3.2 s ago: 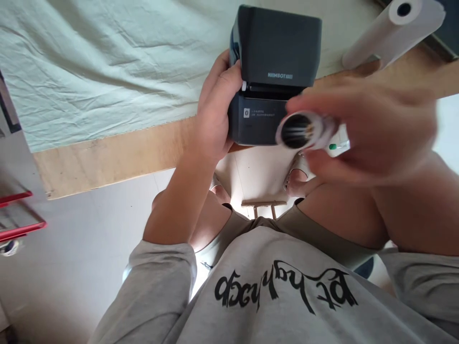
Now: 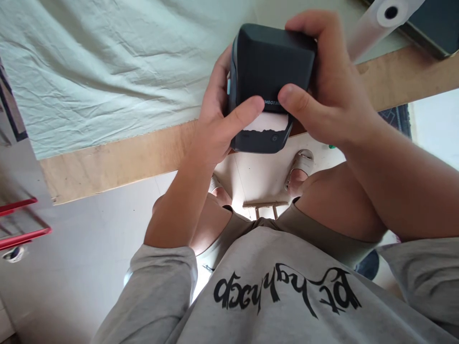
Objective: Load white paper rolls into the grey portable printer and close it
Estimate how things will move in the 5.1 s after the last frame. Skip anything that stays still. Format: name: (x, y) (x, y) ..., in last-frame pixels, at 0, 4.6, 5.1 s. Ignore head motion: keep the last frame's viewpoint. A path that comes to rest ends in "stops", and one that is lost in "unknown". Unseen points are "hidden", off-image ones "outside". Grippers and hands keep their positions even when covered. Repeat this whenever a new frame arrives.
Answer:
grey portable printer: (268, 88) (246, 87) (246, 89)

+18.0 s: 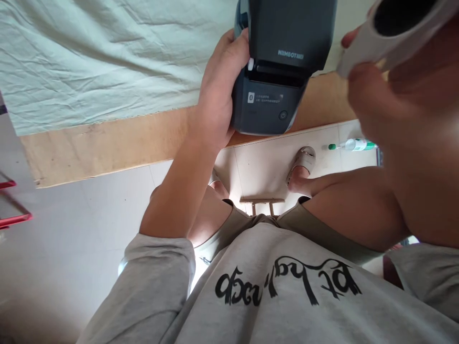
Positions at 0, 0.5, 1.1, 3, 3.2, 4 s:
thin white paper roll with wide dark core: (391, 33) (337, 43) (283, 53) hidden hidden hidden

